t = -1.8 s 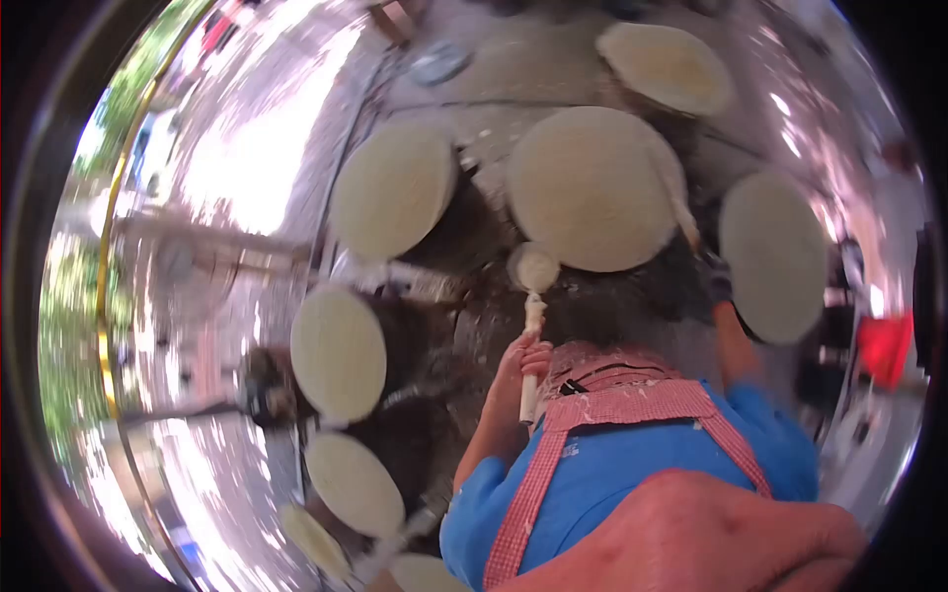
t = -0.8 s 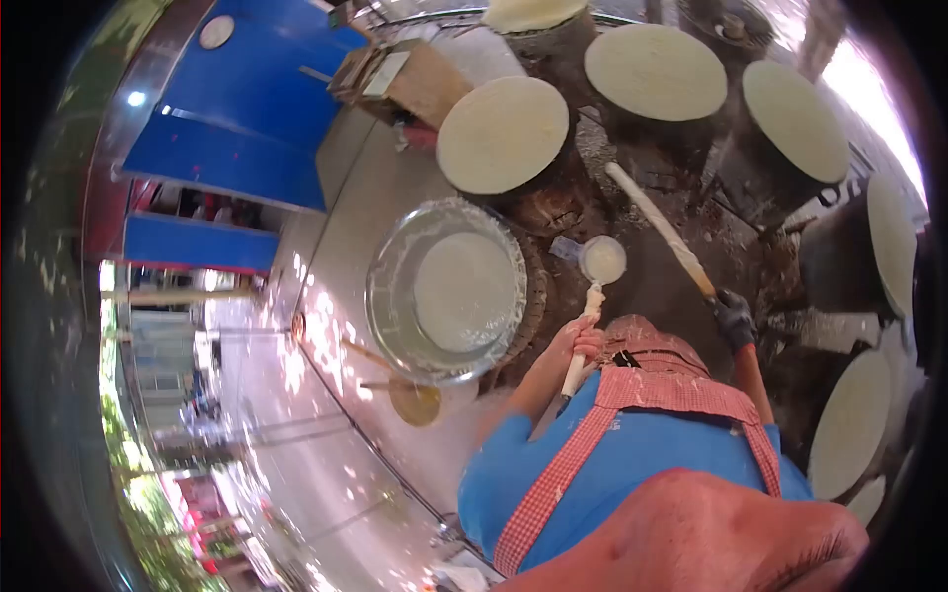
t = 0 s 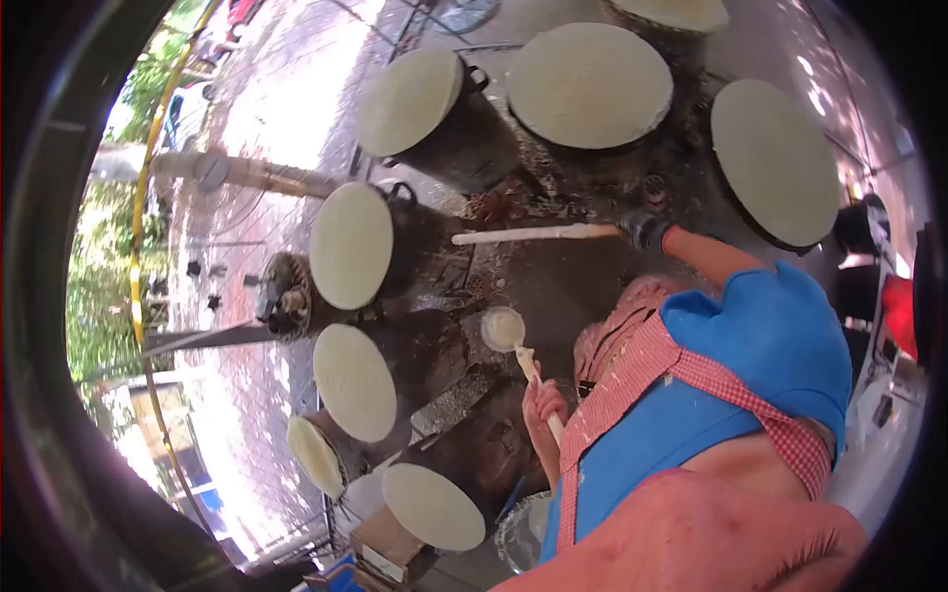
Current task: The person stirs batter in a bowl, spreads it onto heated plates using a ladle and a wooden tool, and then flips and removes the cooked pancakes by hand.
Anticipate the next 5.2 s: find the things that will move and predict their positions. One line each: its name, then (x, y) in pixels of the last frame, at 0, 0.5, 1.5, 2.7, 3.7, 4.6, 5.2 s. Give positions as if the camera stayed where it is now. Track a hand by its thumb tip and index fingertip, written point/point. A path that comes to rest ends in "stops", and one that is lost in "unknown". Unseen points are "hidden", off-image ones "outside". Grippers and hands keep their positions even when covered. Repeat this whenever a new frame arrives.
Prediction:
ladle with pale handle: (526, 363) (538, 286) (472, 240) (469, 240) (497, 181) (507, 162) (471, 188)
long wooden spreader stick: (541, 232) (592, 98) (596, 59) (623, 49) hidden (754, 23) (593, 22)
large thin round pancake: (590, 84) (590, 84) (575, 83) (573, 54) outside (666, 4) outside
left hand: (531, 383)/(535, 366) (539, 305)/(547, 289) (471, 253)/(481, 241) (467, 252)/(475, 242) (498, 192)/(502, 180) (505, 174)/(514, 162) (474, 191)/(476, 183)
right hand: (625, 237)/(623, 231) (617, 115)/(614, 110) (595, 92)/(594, 85) (622, 53)/(627, 44) unknown

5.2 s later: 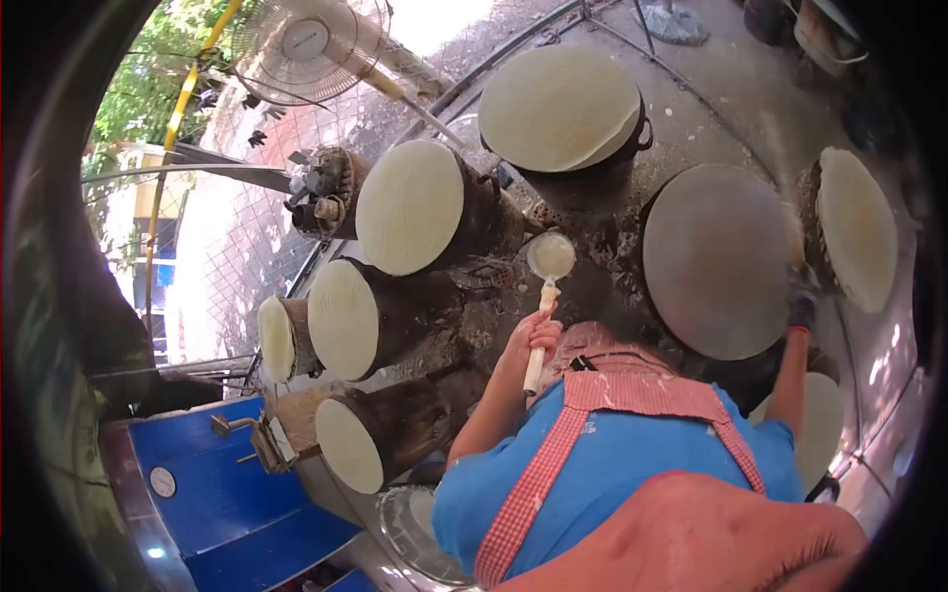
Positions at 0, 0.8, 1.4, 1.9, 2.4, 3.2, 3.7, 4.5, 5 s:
ladle with pale handle: (547, 303) (492, 285) (495, 276) (496, 256) (495, 250) (513, 251) (565, 280) (590, 309) (490, 370)
long wooden spreader stick: (789, 215) (527, 202) (495, 167) (472, 38) outside outside hidden (902, 311) (776, 167)
large thin round pancake: (560, 108) (560, 108) (548, 104) (534, 73) (551, 44) (716, 50) (826, 111) (863, 234) (846, 238)
left hand: (546, 308)/(554, 303) (495, 295)/(490, 301) (500, 288)/(495, 293) (497, 269)/(497, 269) (494, 263)/(493, 263) (510, 266)/(504, 268) (556, 289)/(539, 298) (581, 321)/(593, 321) (492, 378)/(494, 378)
right hand: (794, 269)/(799, 262) (595, 232)/(600, 212) (555, 142)/(551, 135) (551, 46)/(556, 40) (577, 14)/(589, 8) (760, 0)/(769, 10) unknown

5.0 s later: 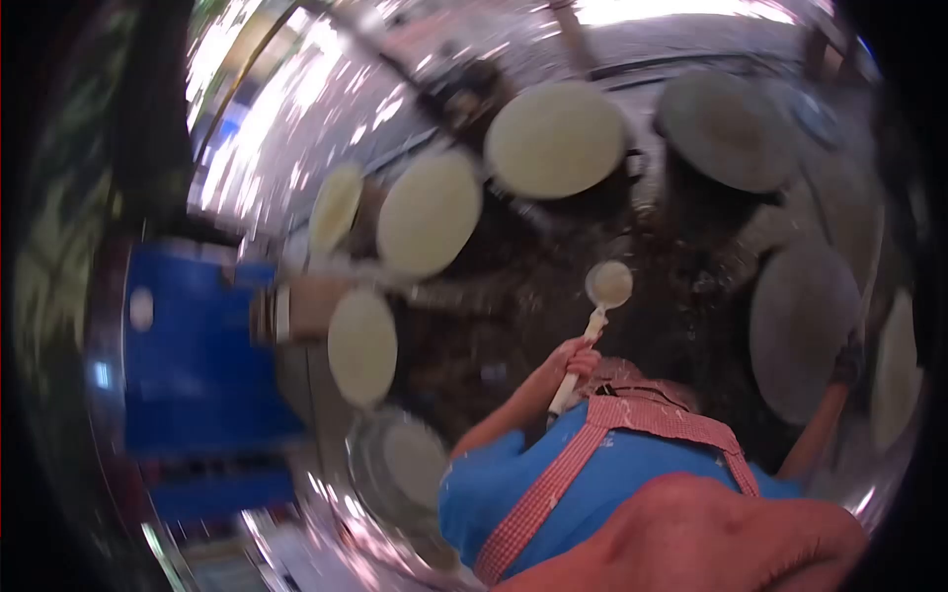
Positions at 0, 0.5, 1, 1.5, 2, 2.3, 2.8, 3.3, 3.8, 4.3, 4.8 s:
ladle with pale handle: (595, 326) (468, 478) (429, 509) (444, 496) (428, 484) (330, 535) (331, 547) (294, 562) (326, 526) (439, 430) (788, 339)
long wooden spreader stick: (870, 281) (489, 324) (418, 457) (419, 480) (426, 472) (354, 491) (350, 496) (300, 479) (370, 475) (514, 443) (782, 486)
left hand: (593, 334)/(596, 336) (472, 479)/(479, 493) (429, 506)/(430, 508) (448, 493)/(449, 495) (433, 483)/(435, 487) (335, 537)/(338, 537) (342, 552)/(349, 557) (301, 567)/(305, 569) (330, 530)/(329, 531) (435, 426)/(445, 429) (778, 344)/(774, 353)
right hand: (853, 337)/(852, 335) (561, 327)/(564, 324) (424, 442)/(424, 437) (425, 463)/(425, 455) (444, 469)/(447, 458) (387, 488)/(383, 476) (384, 486)/(383, 483) (341, 466)/(332, 453) (417, 477)/(419, 464) (564, 481)/(574, 472) (734, 528)/(740, 530)

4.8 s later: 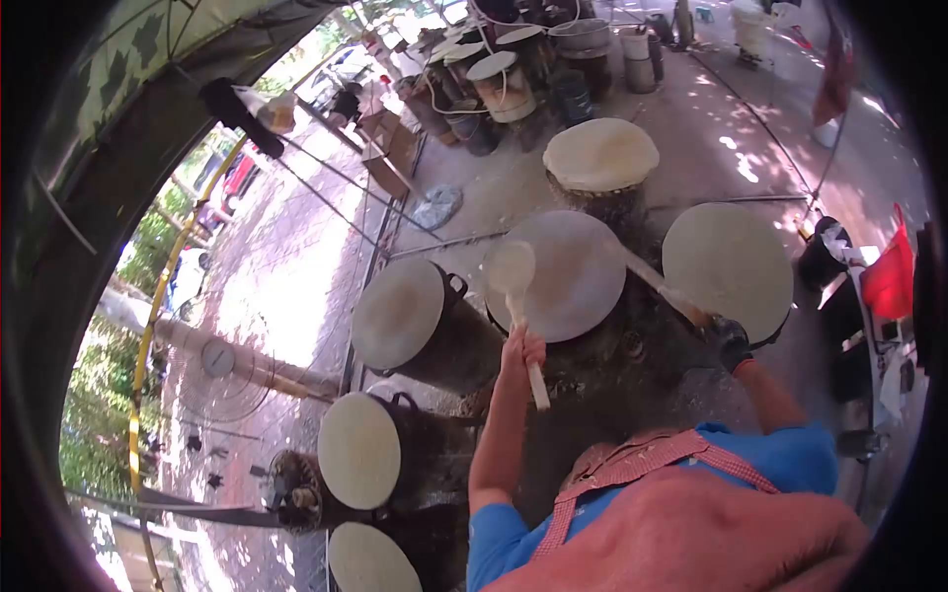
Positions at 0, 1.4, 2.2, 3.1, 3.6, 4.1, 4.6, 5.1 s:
ladle with pale handle: (517, 314) (481, 336) (474, 391) (477, 426) (480, 432) (484, 447) (475, 454) (461, 463)
long wooden spreader stick: (662, 287) (557, 263) (593, 247) (536, 262) (531, 284) (543, 299) (568, 307) (533, 345)
left hand: (521, 324)/(527, 327) (485, 371)/(471, 346) (486, 412)/(479, 401) (495, 442)/(488, 435) (496, 446)/(488, 440) (498, 459)/(495, 465) (481, 475)/(487, 478) (461, 479)/(456, 490)
right hand: (704, 327)/(708, 318) (580, 299)/(586, 294) (610, 270)/(609, 268) (589, 264)/(576, 259) (595, 272)/(585, 272) (602, 266)/(595, 270) (630, 274)/(623, 275) (582, 393)/(582, 379)

